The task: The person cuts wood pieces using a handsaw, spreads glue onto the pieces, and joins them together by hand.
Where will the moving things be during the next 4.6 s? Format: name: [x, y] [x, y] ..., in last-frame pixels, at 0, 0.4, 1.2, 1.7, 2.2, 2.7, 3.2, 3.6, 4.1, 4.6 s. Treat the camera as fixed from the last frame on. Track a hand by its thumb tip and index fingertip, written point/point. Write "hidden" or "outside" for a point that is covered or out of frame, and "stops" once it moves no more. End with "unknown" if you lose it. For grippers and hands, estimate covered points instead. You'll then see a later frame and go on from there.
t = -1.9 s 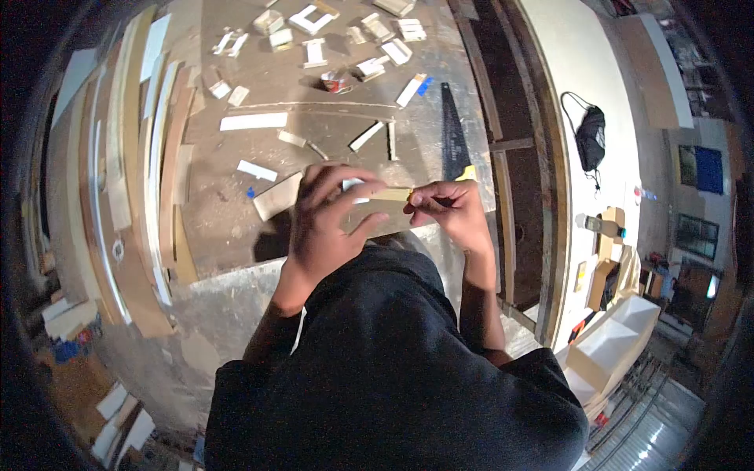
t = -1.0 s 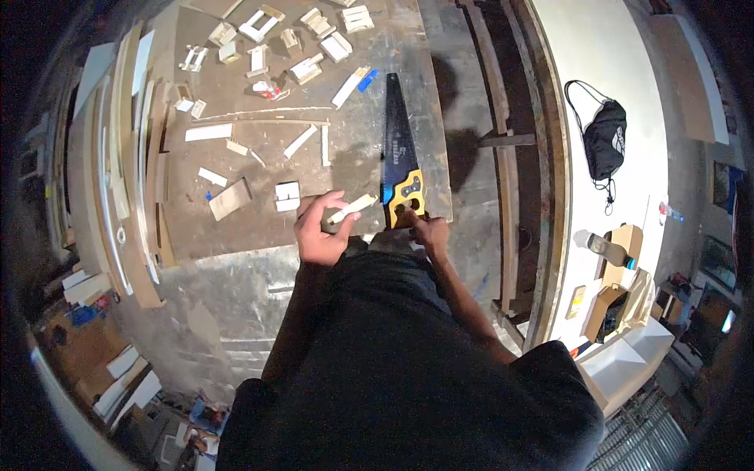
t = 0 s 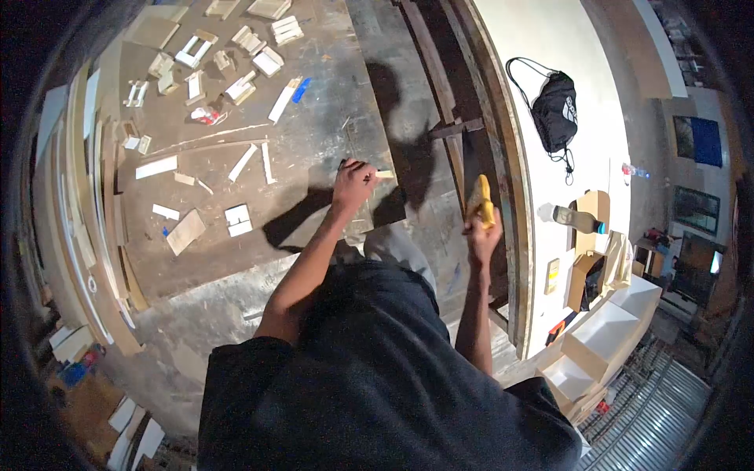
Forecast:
handsaw with yellow handle: [478, 174] [414, 156] [445, 156] [431, 152] [416, 158] [441, 152] [401, 152] [405, 152] [437, 155] [420, 162]
small wood strip: [376, 175] [391, 172] [394, 169] [396, 167] hidden hidden hidden [396, 163] [396, 164] [391, 169]
left hand: [378, 176]/[369, 176] [393, 172]/[390, 173] [382, 145]/[374, 126] [384, 142]/[376, 127] [387, 140]/[373, 126] [391, 137]/[378, 124] [385, 144]/[373, 128] [384, 141]/[375, 123] [385, 138]/[372, 127] [375, 141]/[370, 131]
right hand: [475, 216]/[479, 211] [402, 171]/[412, 168] [455, 173]/[453, 176] [441, 185]/[441, 186] [430, 173]/[430, 181] [444, 178]/[444, 179] [399, 168]/[398, 172] [398, 169]/[399, 173] [446, 185]/[443, 194] [427, 198]/[423, 202]

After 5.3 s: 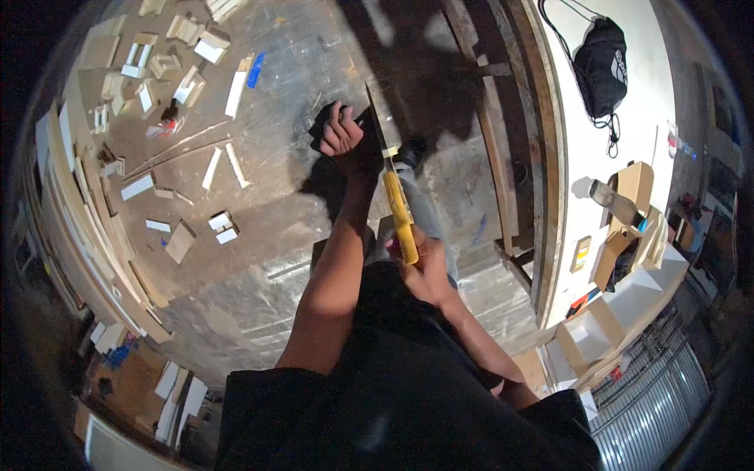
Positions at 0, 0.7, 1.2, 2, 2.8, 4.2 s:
handsaw with yellow handle: [390, 174] [403, 170] [400, 170] [396, 159] [439, 136] [393, 125]
right hand: [399, 252]/[392, 237] [411, 244]/[409, 235] [411, 243]/[408, 237] [406, 226]/[405, 217] [426, 183]/[431, 182] [392, 154]/[395, 154]

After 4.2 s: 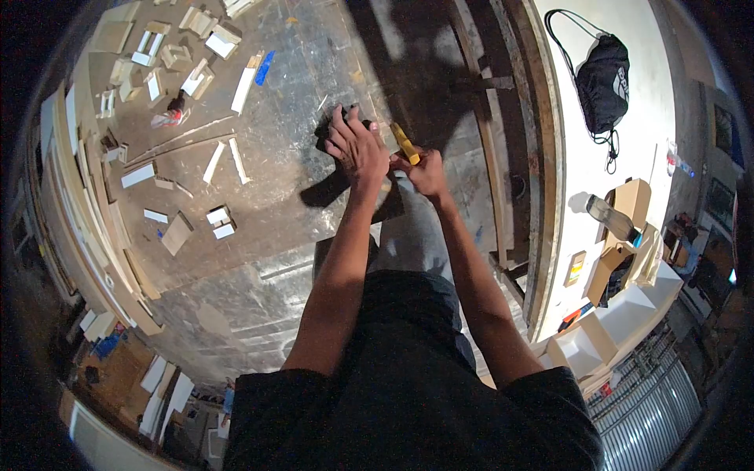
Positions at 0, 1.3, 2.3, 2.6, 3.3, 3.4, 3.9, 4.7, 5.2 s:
handsaw with yellow handle: [396, 131] [396, 168] [396, 153] [437, 168] [399, 169] [400, 167] [393, 157] [401, 173] [407, 176]
left hand: [373, 126]/[355, 107] [370, 123]/[353, 110] [357, 117]/[347, 106] [356, 117]/[346, 104] [356, 114]/[348, 106] [355, 114]/[348, 105] [355, 117]/[350, 107] [358, 122]/[350, 109] [366, 113]/[356, 106]
right hand: [393, 159]/[396, 159] [405, 229]/[408, 239] [400, 208]/[404, 223] [435, 224]/[436, 225] [400, 230]/[408, 238] [401, 228]/[407, 238] [397, 219]/[396, 221] [410, 233]/[416, 251] [414, 236]/[423, 251]

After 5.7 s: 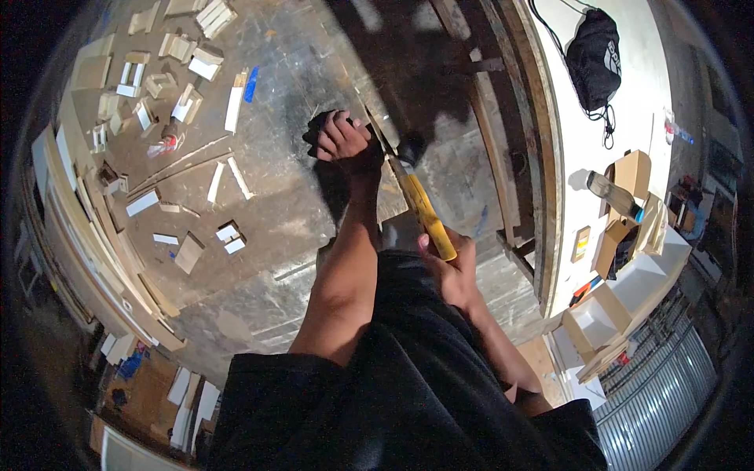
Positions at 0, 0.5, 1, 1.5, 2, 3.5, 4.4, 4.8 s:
handsaw with yellow handle: [408, 179] [421, 185] [408, 182] [392, 175] [402, 173] [396, 163] stops
right hand: [420, 235]/[426, 248] [414, 249]/[425, 255] [417, 239]/[424, 250] [401, 237]/[403, 234] [416, 228]/[421, 241] [408, 212]/[415, 228] [404, 223]/[408, 227] [405, 220]/[406, 227]

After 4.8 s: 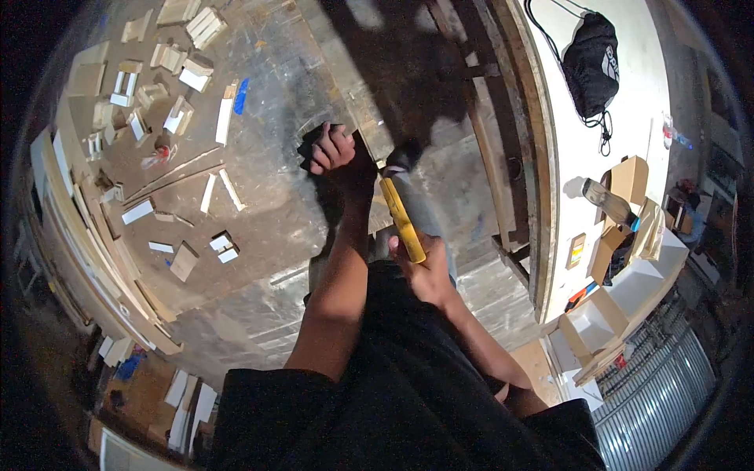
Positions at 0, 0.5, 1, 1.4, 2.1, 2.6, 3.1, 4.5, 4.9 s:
handsaw with yellow handle: [385, 185] [382, 178] [382, 178] [380, 181] [397, 206] [400, 194] [406, 199] [406, 207] [415, 218]
right hand: [391, 239]/[393, 244] [397, 223]/[404, 240] [397, 229]/[402, 242] [404, 237]/[407, 243] [411, 269]/[417, 273] [408, 254]/[412, 256] [416, 254]/[422, 262] [409, 267]/[415, 274] [419, 281]/[423, 283]

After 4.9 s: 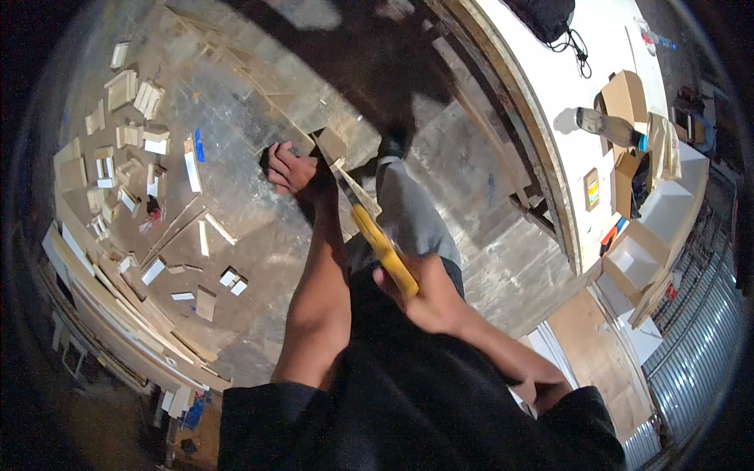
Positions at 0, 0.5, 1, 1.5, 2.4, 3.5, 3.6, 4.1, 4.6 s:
handsaw with yellow handle: [356, 210] [354, 206] [367, 221] [333, 142] [324, 142] [323, 181] [328, 194] [337, 199] [338, 204]
right hand: [375, 273]/[388, 273] [375, 267]/[388, 272] [385, 292]/[397, 289] [335, 161]/[348, 166] [334, 155]/[344, 167] [344, 231]/[355, 232] [347, 240]/[361, 247] [359, 246]/[373, 254] [359, 257]/[378, 267]

